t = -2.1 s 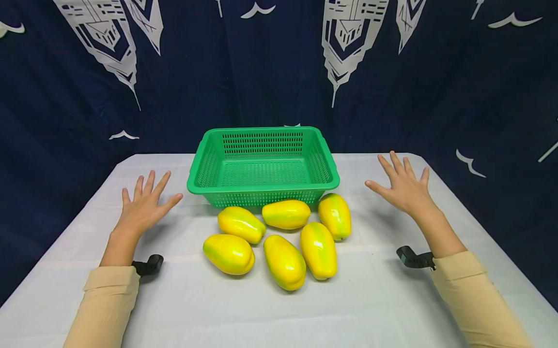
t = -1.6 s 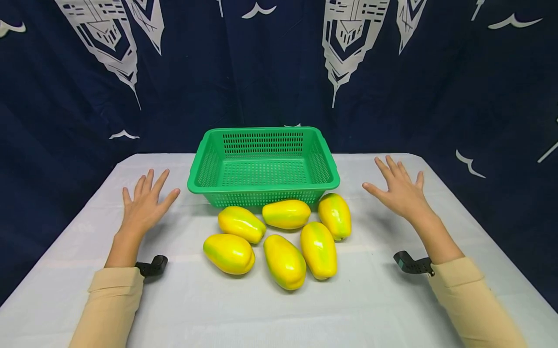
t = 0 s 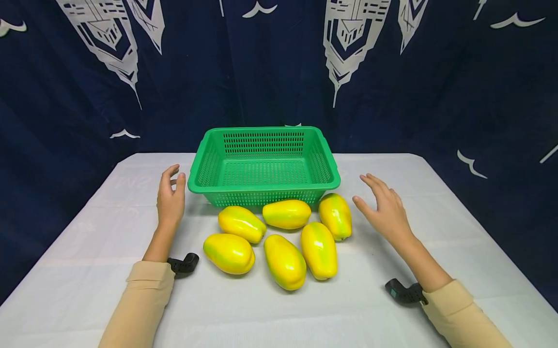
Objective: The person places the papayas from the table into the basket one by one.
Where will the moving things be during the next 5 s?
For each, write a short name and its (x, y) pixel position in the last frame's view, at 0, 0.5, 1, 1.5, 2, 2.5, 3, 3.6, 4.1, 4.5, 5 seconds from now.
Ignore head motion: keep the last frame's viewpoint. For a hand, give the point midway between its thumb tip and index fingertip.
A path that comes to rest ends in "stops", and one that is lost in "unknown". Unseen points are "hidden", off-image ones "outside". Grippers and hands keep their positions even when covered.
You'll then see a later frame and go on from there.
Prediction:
left hand: (186, 169) (191, 168) (195, 171) (204, 173) stops
right hand: (363, 186) (358, 192) (356, 197) (354, 203) (349, 207) (344, 212) (345, 213) (349, 209) (352, 205) stops

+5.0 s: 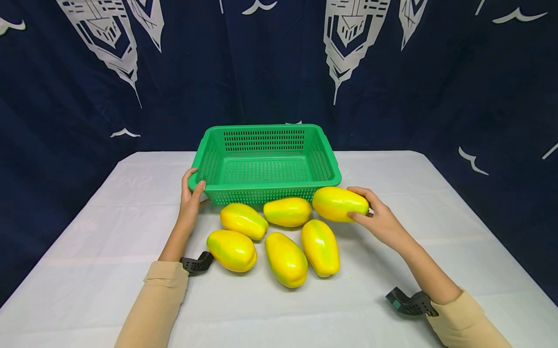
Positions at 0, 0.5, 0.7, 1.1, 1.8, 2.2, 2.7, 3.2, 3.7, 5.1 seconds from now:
yellow papaya: (340, 205) (343, 199) (345, 195) (345, 189) (338, 174) (335, 167) (331, 163) (324, 164) (318, 168) (310, 178)
right hand: (355, 201) (358, 195) (361, 192) (361, 188) (354, 173) (350, 166) (346, 161) (337, 162) (329, 165) (327, 168)

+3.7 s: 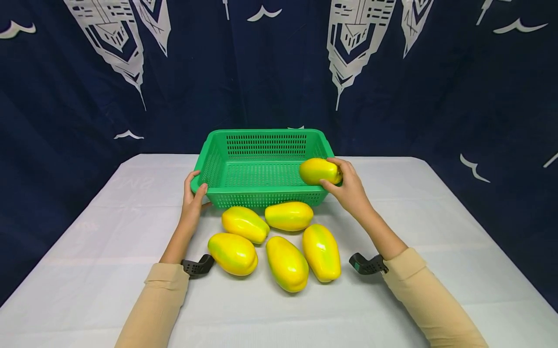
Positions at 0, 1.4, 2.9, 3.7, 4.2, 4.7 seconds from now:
yellow papaya: (320, 172) (311, 182) stops
yellow papaya: (322, 253) (322, 253) (322, 253) (322, 253) (328, 240) (335, 229)
right hand: (331, 170) (329, 172) (322, 230) (319, 238) (327, 228) (337, 218)

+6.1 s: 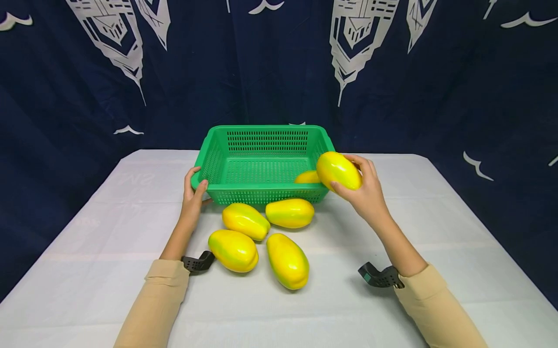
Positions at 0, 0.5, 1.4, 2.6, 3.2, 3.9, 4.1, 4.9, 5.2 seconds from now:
yellow papaya: (339, 173) (333, 166) (320, 163) (295, 167) stops
right hand: (345, 169) (340, 163) (326, 160) (312, 173) (317, 177) (309, 197) (306, 203) (295, 239) (291, 247)

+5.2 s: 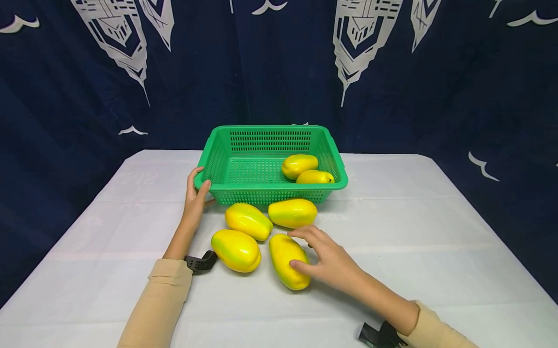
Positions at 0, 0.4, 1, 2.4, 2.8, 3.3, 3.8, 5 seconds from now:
yellow papaya: (290, 262) (290, 262) (287, 260) (296, 246) (304, 238) (318, 217) (326, 191) (308, 166)
right hand: (293, 247) (290, 256) (285, 263) (296, 247) (305, 237) (323, 215) (331, 190) (315, 159)

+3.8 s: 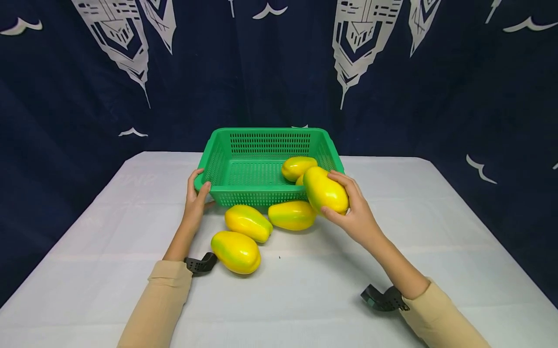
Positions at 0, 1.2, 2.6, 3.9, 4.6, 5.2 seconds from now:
yellow papaya: (326, 192) (308, 168) (233, 166) stops
right hand: (331, 192) (315, 161) (310, 169) (306, 201) (303, 211) (304, 216)

